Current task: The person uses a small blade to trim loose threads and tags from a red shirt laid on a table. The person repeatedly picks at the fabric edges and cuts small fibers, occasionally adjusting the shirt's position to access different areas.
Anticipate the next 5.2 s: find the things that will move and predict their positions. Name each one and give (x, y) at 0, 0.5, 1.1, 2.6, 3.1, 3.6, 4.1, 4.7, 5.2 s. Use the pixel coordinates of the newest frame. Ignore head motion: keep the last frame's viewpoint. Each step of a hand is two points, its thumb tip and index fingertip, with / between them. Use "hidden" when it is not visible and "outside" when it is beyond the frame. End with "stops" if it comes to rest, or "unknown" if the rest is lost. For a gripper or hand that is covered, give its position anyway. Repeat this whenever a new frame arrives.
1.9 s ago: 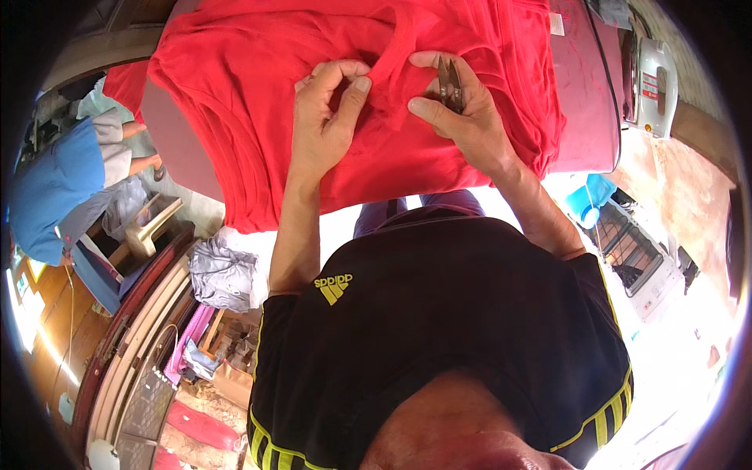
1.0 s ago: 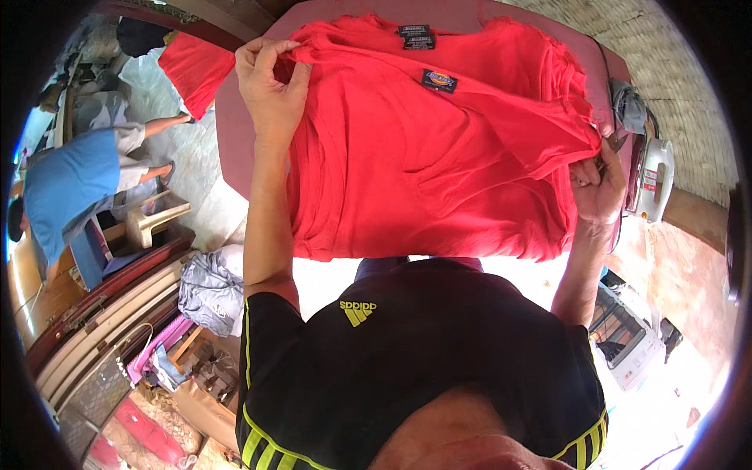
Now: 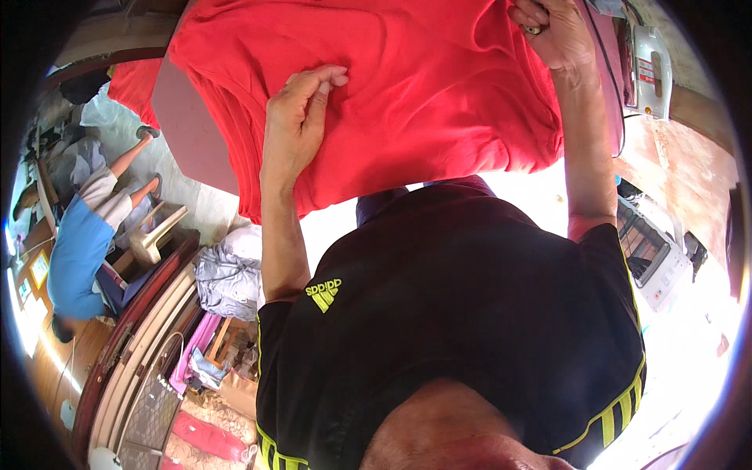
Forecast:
metal thread snips: (535, 26) (528, 22) (526, 17) (524, 7) (524, 2) (522, 6) (522, 8) (476, 39) (483, 27)
red T-shirt: (394, 88) (391, 90) (381, 94) (367, 112) (363, 114) (361, 107) (382, 100) (389, 95) (377, 94)
left hand: (329, 84)/(342, 71) (365, 110)/(351, 88) (256, 135)/(249, 136) (312, 165)/(302, 164) (307, 175)/(302, 196) (273, 156)/(259, 148) (324, 116)/(319, 102) (358, 108)/(361, 96) (357, 142)/(345, 107)
right hand: outside (493, 31)/(493, 2) (501, 27)/(493, 3) (497, 18)/outside (500, 15)/outside (501, 16)/outside (497, 17)/outside (449, 46)/(447, 24) (453, 39)/(456, 20)

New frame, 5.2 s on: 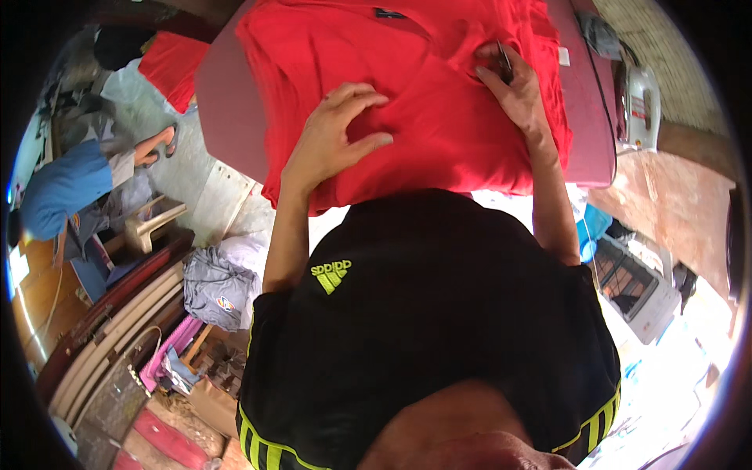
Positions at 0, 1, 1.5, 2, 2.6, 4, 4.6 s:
metal thread snips: (504, 63) (437, 137) (436, 155) (460, 133) (443, 98) (472, 142) (495, 110)
red T-shirt: (411, 106) (405, 103) (403, 114) (403, 122) (399, 112) (415, 112) (434, 106)
left hand: (390, 142)/(385, 110) (386, 115)/(387, 102) (384, 130)/(387, 118) (391, 114)/(393, 106) (395, 93)/(403, 91) (383, 116)/(392, 98) (459, 53)/(454, 38)
right hand: (479, 71)/(482, 55) (428, 132)/(427, 120) (440, 152)/(428, 132) (442, 123)/(435, 109) (406, 94)/(408, 85) (431, 148)/(431, 133) (473, 94)/(479, 86)

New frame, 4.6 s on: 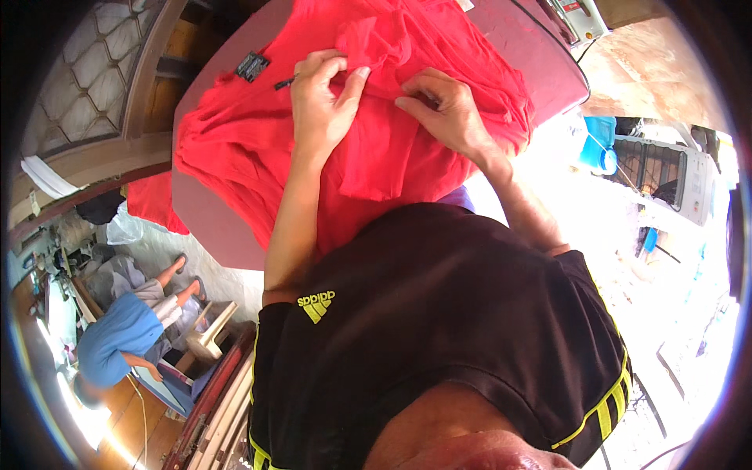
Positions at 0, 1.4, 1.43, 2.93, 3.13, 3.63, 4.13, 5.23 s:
metal thread snips: (430, 101) (444, 33) (441, 35) (448, 57) (424, 69) (424, 111) (429, 119) (415, 124)
red T-shirt: (374, 135) (372, 120) (374, 121) (376, 139) (372, 140) (366, 157) (328, 156) (368, 157)
left hand: (363, 72)/(349, 62) (350, 77)/(331, 36) (349, 78)/(331, 38) (326, 90)/(326, 85) (322, 96)/(321, 90) (348, 147)/(335, 132) (373, 145)/(369, 133) (368, 162)/(367, 157)
right hand: (401, 100)/(402, 88) (412, 51)/(409, 31) (410, 53)/(406, 32) (409, 70)/(406, 50) (386, 92)/(387, 57) (396, 135)/(386, 105) (401, 137)/(392, 109) (385, 149)/(378, 133)

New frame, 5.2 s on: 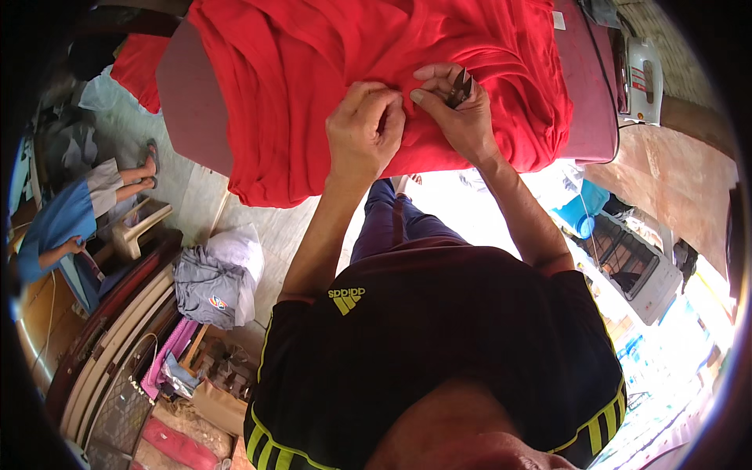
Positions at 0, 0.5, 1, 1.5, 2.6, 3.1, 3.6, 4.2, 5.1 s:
metal thread snips: (458, 88) (464, 83) (467, 88) (457, 71) (450, 69) (453, 70) (452, 68) (471, 91) (485, 124)
red T-shirt: (394, 94) (396, 92) (395, 70) (399, 72) (398, 86) (398, 85) (395, 82) (404, 73) (401, 97)
left hand: (392, 98)/(395, 92) (404, 101)/(393, 84) (407, 86)/(404, 72) (422, 66)/(422, 57) (424, 66)/(425, 60) (421, 67)/(427, 60) (422, 67)/(429, 59) (421, 94)/(420, 74) (382, 109)/(375, 93)
right hand: (415, 95)/(416, 77) (417, 91)/(420, 72) (427, 81)/(429, 65) (431, 57)/(430, 57) (444, 76)/(435, 64) (447, 79)/(436, 65) (447, 75)/(440, 62) (442, 88)/(441, 69) (446, 121)/(446, 113)

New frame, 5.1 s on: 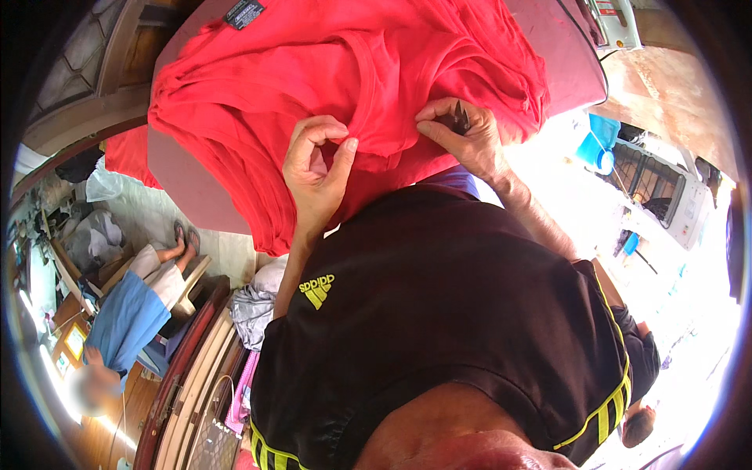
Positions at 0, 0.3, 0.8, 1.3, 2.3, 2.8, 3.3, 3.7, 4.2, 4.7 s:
metal thread snips: (459, 117) (458, 117) (458, 118) (504, 125) (525, 134) (484, 54) (480, 55) (481, 49) (375, 17) (373, 31)
red T-shirt: (370, 123) (369, 126) (381, 120) (361, 125) (377, 140) (366, 142) (362, 141) stops
red T-shirt: (288, 23) (288, 23) (288, 23) (288, 23) (288, 23) (288, 23) (288, 23) (288, 23) (288, 23) (276, 36)
left hand: (357, 142)/(344, 132) (352, 130)/(346, 112) (360, 127)/(360, 107) (280, 112)/(269, 96) (278, 264)/(256, 229) outside outside/(516, 467) outside (207, 100)/(200, 100) (250, 34)/(234, 24)
right hand: (422, 128)/(418, 120) (420, 128)/(418, 120) (417, 141)/(416, 98) (456, 145)/(451, 117) (519, 147)/(508, 132) (458, 76)/(447, 65) (455, 77)/(445, 68) (459, 71)/(449, 64) (361, 42)/(348, 36) (351, 44)/(340, 36)

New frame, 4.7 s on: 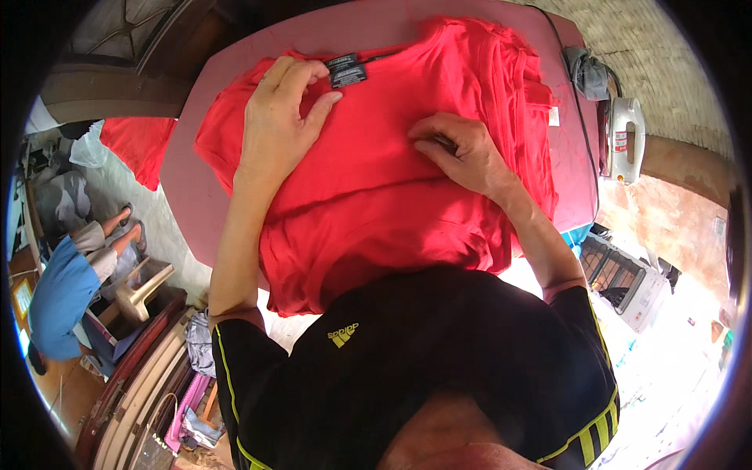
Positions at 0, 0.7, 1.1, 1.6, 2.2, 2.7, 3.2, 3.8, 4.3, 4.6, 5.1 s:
metal thread snips: (444, 142) (440, 143) (464, 129) (504, 53) (487, 206) (464, 246) (431, 266) (429, 260) (474, 228) (463, 212) (442, 231)
red T-shirt: (382, 129) (375, 137) (383, 121) (408, 107) (416, 192) (400, 203) (393, 203) (389, 205) (403, 206) (401, 205) (392, 214)
left hand: (334, 93)/(324, 73) (344, 106)/(340, 99) (425, 59)/(406, 40) (448, 37)/(438, 16) (433, 218)/(460, 200) (420, 257)/(425, 252) (406, 270)/(411, 271) (409, 276)/(410, 276) (425, 256)/(421, 246) (396, 253)/(395, 250) (404, 256)/(393, 250)
right hand: (420, 145)/(414, 134) (419, 144)/(415, 131) (441, 127)/(439, 113) (470, 52)/(482, 51) (459, 214)/(457, 205) (458, 257)/(457, 235) (443, 269)/(434, 260) (447, 262)/(434, 258) (447, 232)/(445, 218) (439, 220)/(437, 207) (420, 241)/(413, 228)

